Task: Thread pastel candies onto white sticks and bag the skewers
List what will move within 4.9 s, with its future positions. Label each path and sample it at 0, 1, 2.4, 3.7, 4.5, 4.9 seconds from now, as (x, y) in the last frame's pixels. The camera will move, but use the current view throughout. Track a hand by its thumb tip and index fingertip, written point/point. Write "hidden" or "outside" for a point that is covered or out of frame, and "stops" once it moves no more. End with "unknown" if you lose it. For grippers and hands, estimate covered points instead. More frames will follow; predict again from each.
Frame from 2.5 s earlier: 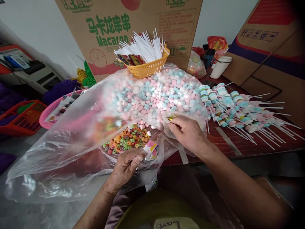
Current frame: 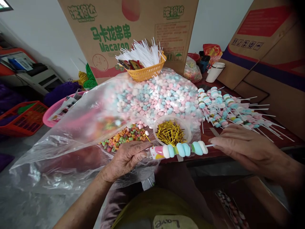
clear printed candy wrapper: (155, 153) (156, 162) (139, 185) (131, 194) (120, 173) (126, 166)
pastel candy skewer: (184, 150) (170, 155) (135, 193) (126, 198) (120, 176) (126, 168)
gold twist tie: (148, 139) (148, 139) (148, 139) (148, 139) (144, 141) (141, 143)
left hand: (145, 155)/(155, 144) (163, 181)/(164, 165) (166, 174)/(157, 181) (153, 189)/(147, 197) (125, 154)/(126, 157) (130, 152)/(131, 153)
right hand: (221, 145)/(212, 146) (189, 148)/(195, 152) (160, 156)/(149, 140) (154, 181)/(150, 182) (147, 144)/(145, 143) (144, 144)/(143, 147)

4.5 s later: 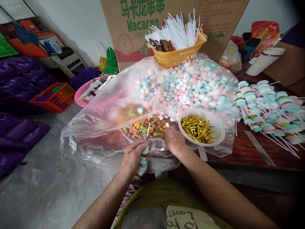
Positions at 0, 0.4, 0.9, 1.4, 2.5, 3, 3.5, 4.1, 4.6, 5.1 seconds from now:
clear printed candy wrapper: (143, 160) (151, 154) (159, 151) (166, 153) (139, 144) (195, 155) hidden hidden hidden hidden
pastel candy skewer: (143, 163) (151, 157) (159, 155) (165, 158) (139, 146) (196, 158) hidden hidden hidden hidden
gold twist tie: (168, 134) (165, 135) (172, 141) (172, 145) hidden hidden hidden hidden hidden hidden
clear printed candy wrapper: (155, 144) (155, 144) (155, 144) (155, 144) (155, 144) (155, 144) (163, 142) (172, 138) (190, 130) (184, 130)
left hand: (149, 143)/(149, 146) (156, 141)/(155, 142) (165, 137)/(166, 139) (169, 145)/(168, 152) (132, 157)/(144, 156) (185, 174)/(182, 170) (164, 138)/(162, 140) (168, 142)/(164, 141) (181, 138)/(185, 139) (171, 133)/(175, 138)
right hand: (167, 137)/(164, 135) (168, 136)/(167, 138) (178, 141)/(172, 143) (176, 146)/(173, 134) (147, 160)/(151, 169) (192, 174)/(187, 164) unknown

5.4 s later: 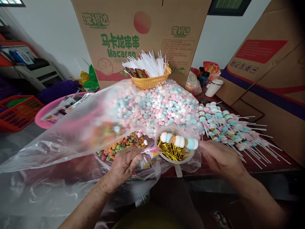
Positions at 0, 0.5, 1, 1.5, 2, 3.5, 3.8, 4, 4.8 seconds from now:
clear printed candy wrapper: (150, 153) (156, 167) (165, 174) (157, 174) (138, 194) (136, 190) (131, 178) (125, 187) (134, 188)
pastel candy skewer: (179, 141) (180, 161) (170, 168) (154, 172) (134, 198) (134, 191) (128, 180) (122, 191) (134, 189)
left hand: (140, 157)/(146, 155) (145, 166)/(150, 166) (161, 185)/(162, 168) (168, 188)/(167, 178) (145, 188)/(145, 183) (123, 193)/(132, 184) (130, 179)/(129, 177) (135, 170)/(133, 177) (140, 169)/(139, 169)
right hand: (205, 147)/(197, 144) (206, 159)/(199, 162) (195, 162)/(192, 167) (178, 163)/(173, 167) (163, 164)/(168, 174) (141, 182)/(142, 199) (156, 167)/(152, 165) (155, 165)/(152, 168) (149, 178)/(147, 178)

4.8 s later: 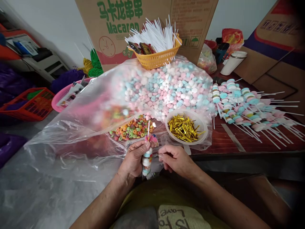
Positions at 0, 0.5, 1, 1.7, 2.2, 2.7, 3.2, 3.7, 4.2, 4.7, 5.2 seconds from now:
clear printed candy wrapper: (147, 158) (150, 160) (151, 161) (150, 165) (153, 133) (141, 137) (184, 136) hidden hidden hidden hidden
pastel candy skewer: (147, 161) (149, 163) (150, 163) (149, 169) (152, 133) (140, 141) (184, 137) hidden hidden hidden hidden
gold twist tie: (158, 155) (157, 145) (151, 151) (156, 152) hidden hidden hidden hidden hidden hidden hidden
clear printed candy wrapper: (146, 140) (146, 140) (146, 140) (146, 140) (146, 140) (146, 140) (146, 140) (151, 139) (150, 131) (177, 122) (175, 115)
left hand: (152, 145)/(150, 146) (157, 147)/(157, 150) (159, 144)/(159, 151) (159, 156)/(157, 160) (142, 141)/(135, 133) (139, 159)/(142, 151) (182, 160)/(181, 163) (149, 134)/(146, 135) (149, 132)/(150, 129) (166, 130)/(165, 131) (169, 126)/(166, 131)
right hand: (160, 154)/(158, 154) (162, 147)/(153, 138) (161, 148)/(149, 141) (160, 154)/(162, 163) (157, 142)/(155, 150) (137, 161)/(145, 168) (181, 160)/(181, 158) (252, 193)/(252, 190) (154, 129)/(155, 134) (179, 117)/(182, 128) (189, 99)/(191, 109)

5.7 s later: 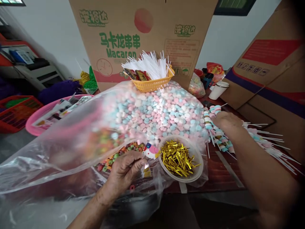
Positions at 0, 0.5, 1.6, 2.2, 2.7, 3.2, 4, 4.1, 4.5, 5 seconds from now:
clear printed candy wrapper: (149, 153) (162, 161) (159, 174) (153, 172) (162, 184) (159, 201) (162, 201) (163, 205) (164, 210) (160, 209)
pastel candy skewer: hidden hidden hidden hidden (189, 164) (186, 176) (194, 177) (194, 180) (197, 177) (194, 189)
left hand: (144, 161)/(146, 163) (155, 169)/(151, 171) (140, 178)/(147, 171) (137, 179)/(139, 178) (140, 181)/(149, 177) (138, 187)/(144, 187) (140, 189)/(146, 187) (141, 191)/(147, 188) (140, 194)/(142, 197) (138, 187)/(144, 189)
right hand: (209, 114)/(212, 119) (164, 157)/(172, 168) unknown

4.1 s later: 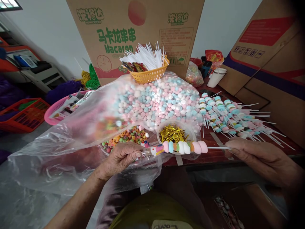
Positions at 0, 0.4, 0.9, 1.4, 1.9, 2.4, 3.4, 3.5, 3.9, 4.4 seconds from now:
clear printed candy wrapper: (154, 151) (154, 151) (152, 153) (152, 148) (156, 153) (154, 152) (152, 151) (152, 153) (151, 156) (135, 140)
pastel candy skewer: (185, 148) (187, 146) (184, 154) (185, 150) (185, 146) (183, 152) (187, 144) (186, 140) (178, 163) (160, 147)
left hand: (141, 154)/(146, 155) (140, 154)/(142, 160) (139, 152)/(144, 155) (138, 150)/(143, 153) (141, 155)/(146, 157) (140, 153)/(145, 154) (138, 154)/(141, 159) (138, 155)/(143, 157) (137, 154)/(145, 153) (128, 145)/(129, 150)
right hand: (231, 151)/(232, 157) (234, 149)/(231, 156) (233, 156)/(228, 161) (232, 158)/(230, 164) (233, 152)/(231, 160) (231, 157)/(232, 166) (231, 148)/(228, 160) (229, 148)/(226, 159) (214, 155)/(216, 165) (191, 159)/(189, 166)

